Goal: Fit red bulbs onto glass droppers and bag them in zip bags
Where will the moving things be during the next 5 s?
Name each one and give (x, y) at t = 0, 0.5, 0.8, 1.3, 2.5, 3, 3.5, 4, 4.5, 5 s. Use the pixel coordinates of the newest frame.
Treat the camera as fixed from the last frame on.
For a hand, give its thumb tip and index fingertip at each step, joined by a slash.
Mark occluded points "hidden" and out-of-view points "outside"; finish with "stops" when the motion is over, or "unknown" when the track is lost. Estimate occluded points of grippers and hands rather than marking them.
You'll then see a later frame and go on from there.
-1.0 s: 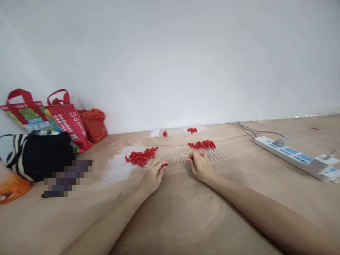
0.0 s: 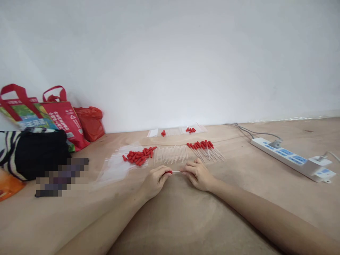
red rubber bulb: (169, 172) (170, 176) (170, 179) (171, 181) hidden hidden hidden hidden hidden hidden
glass dropper tube: (177, 171) (179, 174) (179, 177) (179, 178) hidden hidden hidden hidden hidden hidden
red rubber bulb: hidden hidden hidden hidden hidden hidden hidden hidden (142, 157) (168, 167)
glass dropper tube: hidden hidden hidden hidden hidden hidden hidden (189, 155) (191, 158) (183, 159)
left hand: (170, 173)/(173, 175) (172, 176)/(174, 179) (174, 180)/(175, 182) (175, 182)/(176, 184) (166, 169)/(167, 170) (160, 164)/(160, 163) (151, 159)/(147, 159) (146, 158)/(146, 157) (143, 157)/(144, 155) (168, 169)/(169, 168)
right hand: (184, 173)/(181, 174) (186, 174)/(182, 175) (185, 176)/(184, 180) (181, 177)/(184, 183) (191, 152)/(193, 153) (189, 152)/(191, 155) (191, 154)/(191, 155) (190, 157)/(192, 158) (195, 163)/(197, 165) (191, 166)/(186, 163)

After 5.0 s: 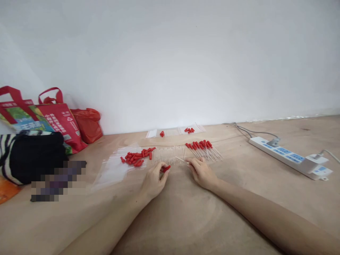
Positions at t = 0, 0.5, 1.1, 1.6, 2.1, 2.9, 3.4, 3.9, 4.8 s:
red rubber bulb: (166, 169) (168, 169) (170, 172) (173, 178) (171, 181) (171, 173) (207, 147) (210, 147) hidden
glass dropper tube: (182, 160) (177, 167) (178, 171) (181, 175) (181, 177) (179, 174) (211, 152) (214, 152) hidden
left hand: (167, 170)/(168, 169) (170, 171)/(170, 170) (171, 173)/(174, 175) (175, 179)/(176, 182) (176, 181)/(176, 183) (174, 175)/(175, 174) (169, 173)/(171, 166) (169, 174)/(170, 170) (150, 158)/(151, 152)
right hand: (190, 166)/(185, 163) (187, 170)/(182, 170) (186, 172)/(183, 173) (192, 171)/(184, 174) (188, 174)/(186, 178) (182, 176)/(186, 178) (203, 148)/(205, 153) (210, 151)/(209, 150) (188, 156)/(187, 153)

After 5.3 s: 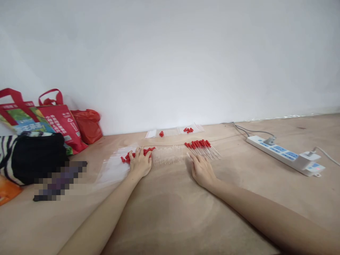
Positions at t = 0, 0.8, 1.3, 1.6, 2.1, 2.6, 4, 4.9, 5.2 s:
red rubber bulb: hidden (148, 155) (171, 167) (171, 168) (171, 165) (172, 169) (177, 161) (192, 145) hidden
glass dropper tube: (190, 156) (187, 157) (181, 162) (180, 166) (181, 164) (180, 168) (184, 163) hidden hidden
left hand: (150, 158)/(150, 153) (150, 158)/(150, 155) (173, 170)/(170, 169) (172, 170)/(172, 167) (170, 167)/(175, 164) (173, 169)/(176, 170) (171, 171)/(172, 162) (172, 174)/(173, 171) (172, 174)/(173, 172)
right hand: (193, 163)/(189, 155) (193, 164)/(189, 161) (187, 165)/(185, 166) (185, 168)/(183, 168) (186, 166)/(184, 167) (184, 170)/(182, 171) (188, 166)/(185, 166) (189, 146)/(193, 147) (182, 151)/(185, 153)

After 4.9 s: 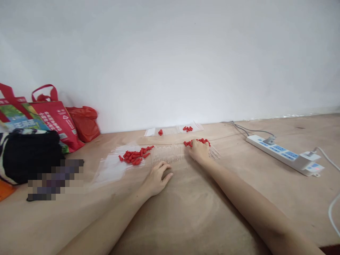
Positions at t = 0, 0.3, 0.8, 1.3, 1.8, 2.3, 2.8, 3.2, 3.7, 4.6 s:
red rubber bulb: hidden hidden (151, 146) (156, 142) (168, 165) (167, 168) (171, 174) (169, 176) (169, 170) (183, 144)
glass dropper tube: hidden hidden (179, 149) (186, 155) (176, 164) (174, 167) (177, 172) (178, 174) (176, 170) (186, 152)
left hand: (171, 173)/(172, 171) (171, 173)/(171, 172) (152, 145)/(149, 146) (156, 145)/(156, 146) (167, 168)/(171, 167) (168, 168)/(170, 170) (171, 174)/(173, 177) (173, 176)/(173, 178) (171, 172)/(172, 168) (168, 174)/(171, 174)
right hand: (188, 145)/(192, 147) (181, 150)/(184, 152) (181, 150)/(183, 153) (190, 156)/(187, 157) (184, 168)/(178, 166) (182, 170)/(174, 168) (183, 172)/(178, 173) (181, 174)/(181, 178) (180, 172)/(180, 173) (186, 148)/(187, 149)

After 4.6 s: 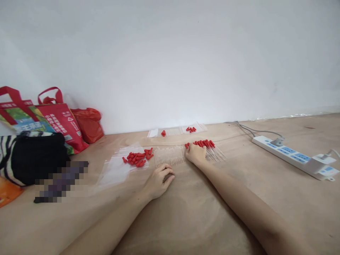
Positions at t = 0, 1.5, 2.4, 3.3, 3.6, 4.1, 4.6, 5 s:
red rubber bulb: (125, 159) (120, 150) (173, 173) (176, 180) (174, 175) (189, 145) (186, 146) hidden
glass dropper tube: hidden (192, 154) (180, 171) (183, 178) (181, 176) (193, 151) hidden hidden
left hand: (172, 176)/(175, 176) (121, 153)/(118, 148) (174, 173)/(176, 174) (179, 180)/(179, 183) (175, 176)/(178, 176) (172, 177)/(175, 176) (170, 172)/(171, 172) (152, 148)/(148, 148)
right hand: (190, 150)/(191, 150) (193, 156)/(193, 157) (189, 174)/(183, 174) (186, 178)/(184, 182) (185, 178)/(183, 178) (192, 148)/(194, 150) (187, 151)/(189, 152) (185, 154)/(188, 155)

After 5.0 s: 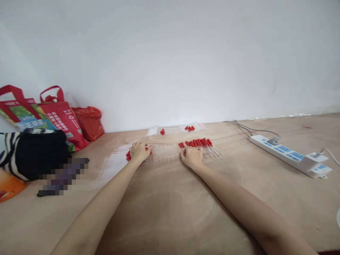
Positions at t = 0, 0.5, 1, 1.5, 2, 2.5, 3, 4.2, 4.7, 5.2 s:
red rubber bulb: (147, 149) (149, 144) (165, 161) (169, 165) (169, 166) (171, 170) (171, 170) (187, 143) hidden hidden
glass dropper tube: hidden (177, 149) (176, 146) (176, 162) (176, 166) (178, 168) (178, 169) (190, 147) hidden hidden
left hand: (150, 146)/(147, 146) (151, 143)/(150, 144) (167, 164)/(168, 162) (169, 167)/(171, 166) (169, 167)/(172, 167) (171, 170)/(173, 172) (172, 171)/(173, 174) (169, 170)/(171, 169) (169, 169)/(171, 169) (148, 155)/(146, 155)
right hand: (182, 152)/(185, 153) (179, 152)/(183, 155) (182, 151)/(182, 153) (186, 166)/(180, 165) (184, 168)/(179, 167) (188, 168)/(181, 167) (184, 169)/(183, 171) (187, 146)/(189, 149) (178, 149)/(181, 150) (177, 151)/(179, 152)

